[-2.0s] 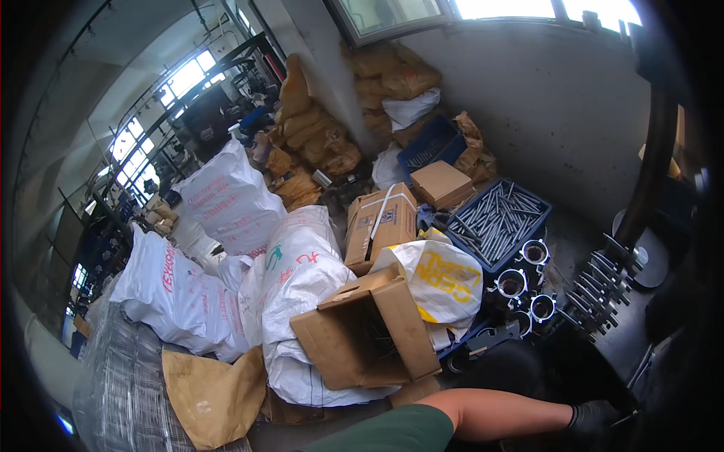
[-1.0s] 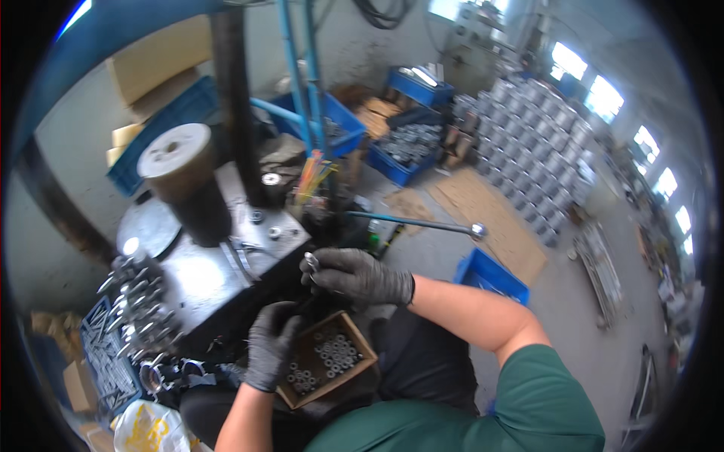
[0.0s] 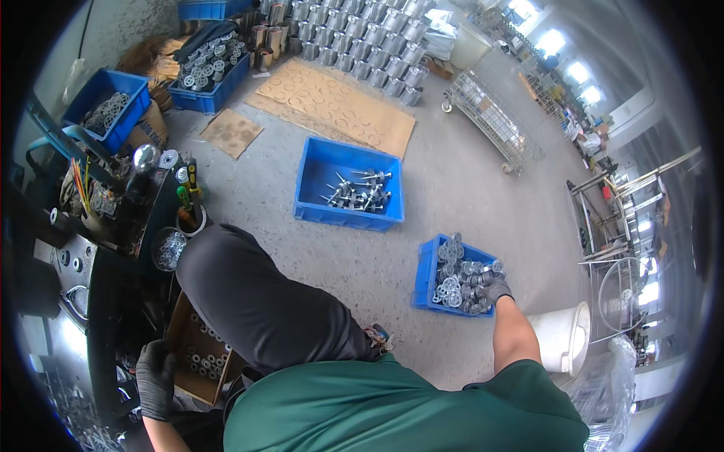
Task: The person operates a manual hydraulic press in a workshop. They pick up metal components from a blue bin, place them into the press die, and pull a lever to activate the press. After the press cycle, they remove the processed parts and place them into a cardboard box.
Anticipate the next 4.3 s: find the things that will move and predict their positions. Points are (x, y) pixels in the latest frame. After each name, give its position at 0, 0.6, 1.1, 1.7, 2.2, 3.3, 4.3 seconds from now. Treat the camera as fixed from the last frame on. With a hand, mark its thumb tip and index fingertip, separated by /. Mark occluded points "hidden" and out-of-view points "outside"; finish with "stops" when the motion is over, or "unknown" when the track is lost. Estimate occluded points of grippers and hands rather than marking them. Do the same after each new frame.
left hand: (170, 360)/(165, 344) (171, 362)/(167, 351) (174, 364)/(170, 354) (176, 367)/(169, 356) (181, 366)/(175, 356) (187, 351)/(179, 337) (130, 327)/(128, 320)
right hand: (482, 293)/(484, 287) (489, 295)/(491, 290) (470, 304)/(472, 299) (473, 306)/(477, 299) (466, 291)/(470, 290) (360, 211)/(339, 197) unknown

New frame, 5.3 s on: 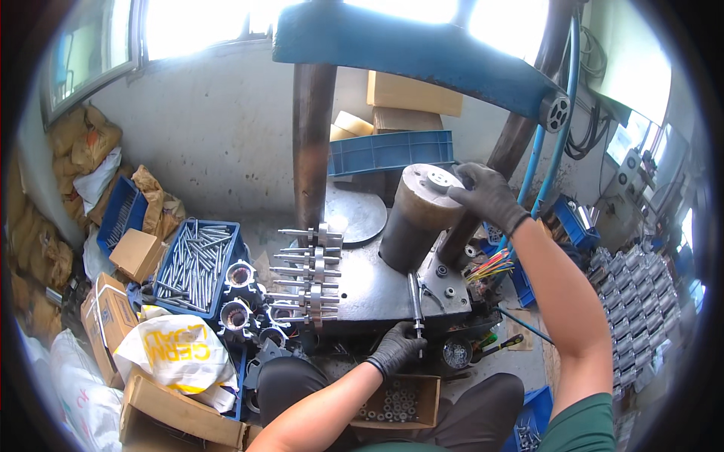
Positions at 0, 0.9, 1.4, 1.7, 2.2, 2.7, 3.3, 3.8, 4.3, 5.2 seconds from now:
pointed steel shaft: (420, 333) (422, 229) (421, 170) (422, 155) hidden hidden hidden hidden hidden hidden
steel pressing tube: (414, 296) (373, 186) (398, 119) (421, 113) (427, 117) (434, 122) (432, 125) (433, 130) (434, 138) (428, 141)
blue press lever with ball knob: (527, 327) (527, 327) (527, 327) (527, 327) (520, 347) stops
left hand: (425, 343)/(418, 328) (429, 233)/(415, 204) (421, 162)/(420, 141) (420, 164)/(424, 144) (424, 167)/(424, 150) (434, 169)/(430, 148) (431, 165)/(429, 152) (434, 163)/(432, 154) (422, 161)/(432, 156) (423, 162)/(432, 158)
right hand: (453, 193)/(458, 176) (579, 278)/(588, 272) (563, 239)/(571, 234) (564, 253)/(572, 249) (529, 400)/(530, 397) (527, 398)/(534, 399) (540, 392)/(537, 385) (536, 395)/(534, 394) (537, 395)/(537, 393) (543, 388)/(538, 381)

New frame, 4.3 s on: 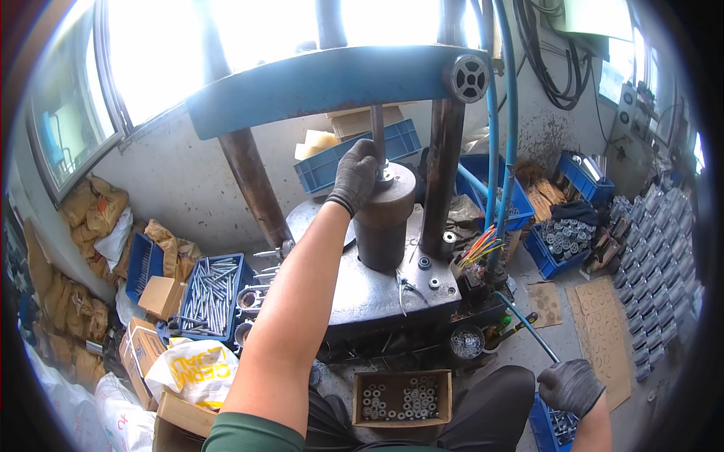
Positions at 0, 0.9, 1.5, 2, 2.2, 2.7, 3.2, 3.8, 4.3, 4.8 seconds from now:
pointed steel shaft: hidden hidden hidden hidden hidden (410, 343) (399, 352) (278, 251) (273, 256) (273, 256)
perforated metal rotor disc: (386, 177) (386, 177) (386, 177) (399, 256) (404, 288) (410, 340) (397, 355) (280, 252) stops
steel pressing tube: (379, 136) (375, 140) (373, 140) (412, 152) (446, 272) (395, 297) (387, 292) stops
blue press lever with ball knob: (531, 328) (530, 324) (536, 280) (532, 261) (540, 266) (533, 311) (540, 315) stops
left hand: (371, 161)/(381, 153) (374, 162)/(382, 155) (379, 162)/(381, 150) (395, 179)/(393, 164) (435, 273)/(433, 252) (410, 318)/(415, 324) (402, 351)/(397, 342) (254, 245)/(256, 243) (226, 272)/(229, 265) (236, 438)/(241, 444)
right hand: (545, 386)/(547, 383) (551, 376)/(545, 369) (566, 235)/(566, 228) (546, 190)/(549, 188) (561, 202)/(565, 203) (566, 324)/(567, 318) (451, 330)/(452, 321) (426, 326)/(425, 318) (434, 329)/(432, 321) (438, 375)/(433, 370)

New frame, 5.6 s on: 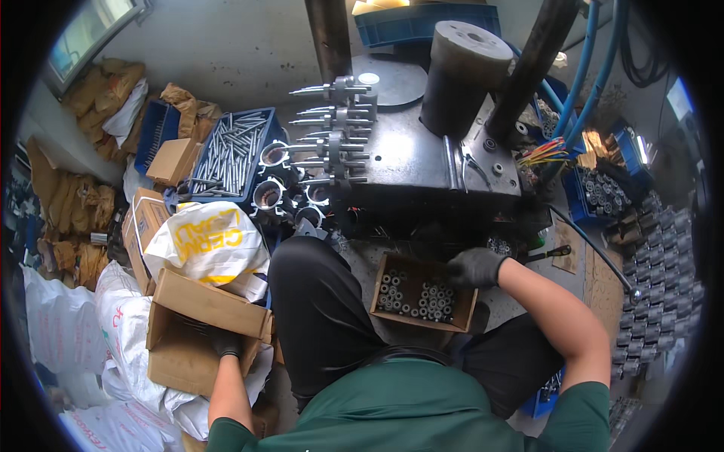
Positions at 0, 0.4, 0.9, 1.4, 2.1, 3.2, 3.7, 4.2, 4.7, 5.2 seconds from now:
pointed steel shaft: hidden hidden (192, 325) (423, 173) (436, 158) stops
pointed steel shaft: hidden hidden (180, 333) (410, 184) (422, 163) (452, 187) (479, 209) (481, 206) (480, 189) (571, 326)
left hand: (232, 320)/(224, 315) (203, 339)/(206, 337) (168, 328)/(173, 323) (419, 145)/(405, 146) (420, 132)/(415, 134) (466, 191)/(463, 187) (483, 231)/(483, 219) (483, 227)/(482, 214) (473, 218)/(476, 207) (450, 250)/(465, 235)
right hand: (451, 283)/(451, 273) (419, 275)/(417, 263) (429, 303)/(424, 286) (431, 288)/(431, 282) (423, 311)/(422, 303) (493, 172)/(496, 164) (494, 176)/(485, 164) (498, 174)/(484, 169) (477, 190)/(463, 186) (567, 335)/(569, 329)

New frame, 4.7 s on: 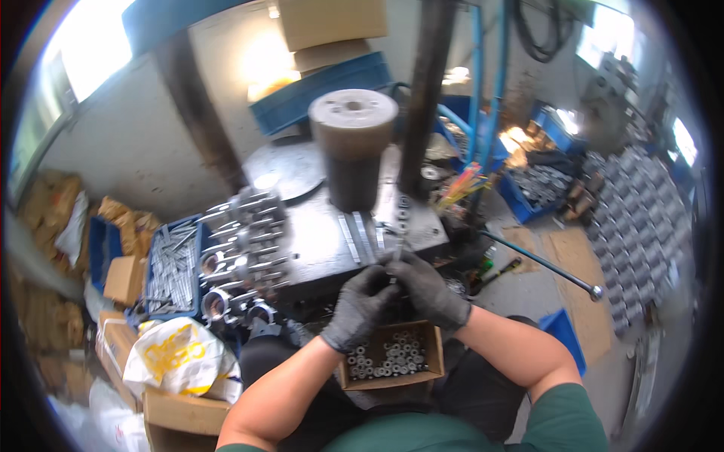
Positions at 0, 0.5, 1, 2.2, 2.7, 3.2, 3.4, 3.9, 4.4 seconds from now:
pointed steel shaft: (398, 258) (547, 328) outside hidden hidden hidden hidden hidden (564, 419)
left hand: (399, 287)/(400, 274) (385, 325)/(396, 306) (372, 338)/(386, 326) (360, 333)/(368, 325) (351, 337)/(358, 330) (348, 342)/(349, 333) (361, 346)/(358, 334) (372, 349)/(371, 335) (407, 362)/(414, 343)
right hand: (394, 262)/(381, 260) (545, 339)/(545, 332) outside outside outside outside outside outside (577, 410)/(559, 405)

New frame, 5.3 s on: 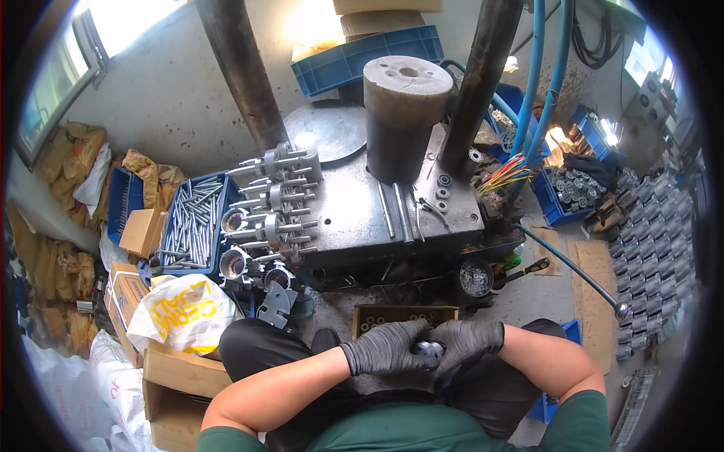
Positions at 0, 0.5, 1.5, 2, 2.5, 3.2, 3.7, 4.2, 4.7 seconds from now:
pointed steel shaft: hidden hidden hidden hidden hidden (441, 278) (424, 265) stops
small steel collar: hidden hidden hidden hidden hidden (440, 285) (425, 266) (426, 252) (425, 252)
perforated metal rotor disc: (434, 350) (422, 339) (440, 277) (432, 286) (435, 286) (460, 246) (473, 160) (423, 67) (415, 69)
perforated metal rotor disc: (422, 348) (412, 333) (348, 268) (353, 263) (373, 261) stops
perforated metal rotor disc: (428, 350) (417, 339) (359, 291) (373, 282) (397, 259) (397, 259) (397, 259) (397, 259) hidden
left hand: (433, 364)/(425, 336) (418, 357)/(414, 331) (334, 261)/(350, 268) (349, 257)/(357, 260) (397, 278)/(408, 274) (447, 302)/(449, 291) (440, 280)/(442, 283) (437, 263)/(434, 253) (436, 265)/(429, 245)
right hand: (433, 380)/(421, 361) (415, 360)/(404, 331) (424, 288)/(430, 277) (417, 301)/(425, 285) (423, 302)/(423, 278) (445, 264)/(464, 223) (468, 178)/(478, 153) (425, 79)/(429, 60) (493, 138)/(492, 116)

